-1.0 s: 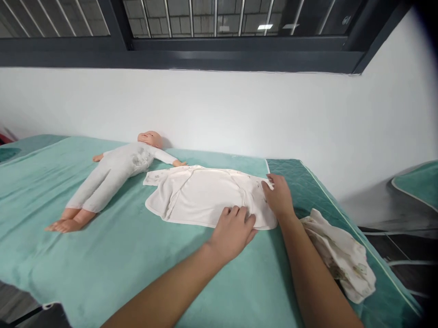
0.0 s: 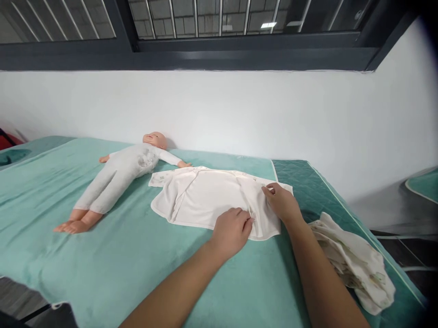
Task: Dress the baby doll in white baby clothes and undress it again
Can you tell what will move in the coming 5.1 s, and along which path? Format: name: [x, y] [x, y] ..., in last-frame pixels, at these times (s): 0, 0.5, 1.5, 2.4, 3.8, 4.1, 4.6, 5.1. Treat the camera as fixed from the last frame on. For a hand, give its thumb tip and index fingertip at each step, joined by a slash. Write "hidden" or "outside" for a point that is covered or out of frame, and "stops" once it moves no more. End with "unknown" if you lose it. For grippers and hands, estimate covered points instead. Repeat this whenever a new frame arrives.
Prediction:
left hand: [251, 220]/[249, 224] [256, 229]/[254, 235] [257, 232]/[254, 237] [226, 214]/[225, 220] [211, 218]/[210, 226] [194, 215]/[193, 225] [94, 177]/[94, 174] [109, 165]/[122, 174]
right hand: [264, 187]/[265, 187] [263, 195]/[267, 187] [242, 185]/[238, 181] [224, 187]/[219, 181] [209, 198]/[212, 188] [207, 199]/[210, 188] [159, 153]/[173, 147] unknown

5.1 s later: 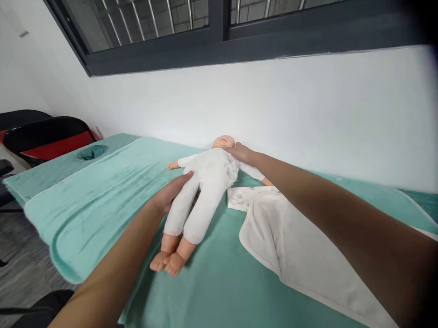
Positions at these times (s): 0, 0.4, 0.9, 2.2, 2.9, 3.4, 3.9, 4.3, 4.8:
baby doll: [208, 173] [310, 190] [369, 230] [407, 254] [403, 245] [402, 243] [411, 248] [409, 243] [380, 238]
white patterned baby shirt: [315, 251] [315, 251] [315, 251] [295, 236] [297, 234] [301, 236] [300, 229] [298, 226] [382, 263]
left hand: [196, 171]/[203, 182] [315, 204]/[294, 194] [364, 233]/[342, 231] [287, 204]/[281, 194] [271, 190]/[270, 191] [289, 194]/[287, 196] [275, 192]/[271, 195] [280, 197]/[273, 194] [287, 196]/[285, 196]

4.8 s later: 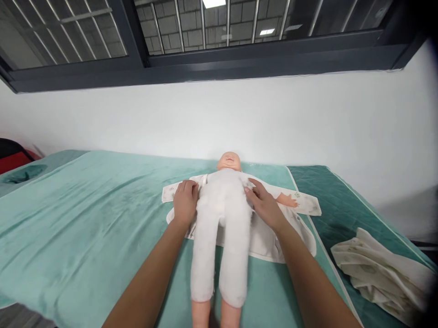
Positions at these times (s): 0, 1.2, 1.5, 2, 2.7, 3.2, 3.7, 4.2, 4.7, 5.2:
baby doll: [224, 200] [235, 208] [235, 208] [235, 208] [224, 203] [224, 202] [224, 208] [224, 214] stops
white patterned baby shirt: [250, 219] [252, 215] [256, 219] [256, 219] [259, 215] [260, 210] [266, 206] [235, 209] [228, 206] [221, 204]
left hand: [195, 186]/[198, 187] [242, 196]/[245, 197] [231, 196]/[232, 188] [249, 198]/[245, 184] [266, 188]/[272, 182] [260, 187]/[266, 183] unknown
right hand: [248, 188]/[249, 180] [246, 191]/[245, 180] [245, 190]/[245, 179] [252, 192]/[249, 183] [300, 201]/[296, 201] [301, 189]/[298, 193] [273, 180]/[264, 178] [244, 204]/[235, 194] [246, 195]/[241, 187] [237, 208]/[230, 198]

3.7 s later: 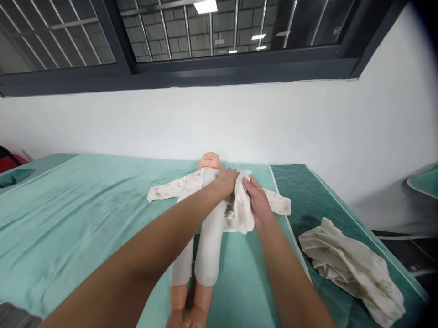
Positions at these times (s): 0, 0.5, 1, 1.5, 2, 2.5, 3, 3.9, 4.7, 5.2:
white patterned baby shirt: [236, 200] [211, 205] [207, 202] [199, 200] [199, 200] [205, 200] [206, 200] [211, 199] [215, 199] [211, 200]
right hand: [245, 178]/[239, 176] [217, 199]/[211, 190] [222, 192]/[218, 185] [213, 203]/[208, 195] [228, 233]/[228, 214] [240, 233]/[239, 222] [243, 240]/[224, 218] [231, 239]/[219, 226] [254, 217]/[259, 209] [266, 206]/[273, 199]

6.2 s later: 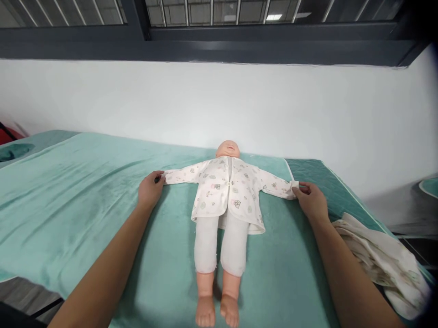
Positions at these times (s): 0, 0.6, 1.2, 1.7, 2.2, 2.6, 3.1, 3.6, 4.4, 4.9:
baby doll: [225, 199] [225, 199] [225, 199] [225, 199] [239, 186] stops
white patterned baby shirt: [228, 187] [228, 187] [229, 187] [230, 188] [241, 177] [241, 178] [240, 180] [240, 180] [237, 169] [242, 182]
left hand: [164, 177]/[164, 173] [159, 175]/[161, 172] [198, 185]/[200, 188] [208, 179]/[211, 184] [218, 171]/[221, 175] [204, 169]/[208, 169] [186, 170]/[184, 168] [176, 170]/[165, 164] [216, 179]/[216, 180] [187, 177]/[179, 174]
right hand: [294, 188]/[298, 184] [299, 187]/[304, 178] [262, 212]/[262, 201] [252, 183]/[253, 184] [263, 177]/[266, 173] [274, 176]/[271, 172] [278, 179]/[277, 176] [288, 186]/[293, 185] [268, 189]/[269, 192] [300, 198]/[303, 198]

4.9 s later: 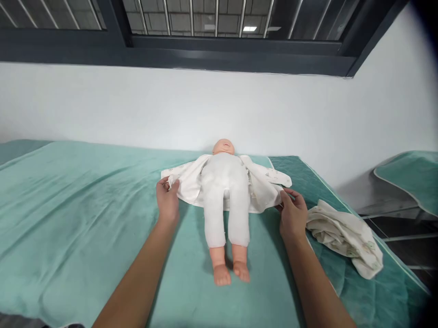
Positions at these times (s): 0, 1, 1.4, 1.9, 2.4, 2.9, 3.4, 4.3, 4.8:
white patterned baby shirt: [229, 178] [196, 247] stops
white patterned baby pants: [344, 235] [358, 253] [324, 241] [309, 324] hidden outside [277, 310] [243, 262] [247, 243]
left hand: [177, 181]/[170, 178] [201, 209]/[204, 203] [274, 266]/[252, 215] [243, 253]/[231, 225] unknown
right hand: [281, 190]/[284, 190] [367, 242]/[361, 228] unknown

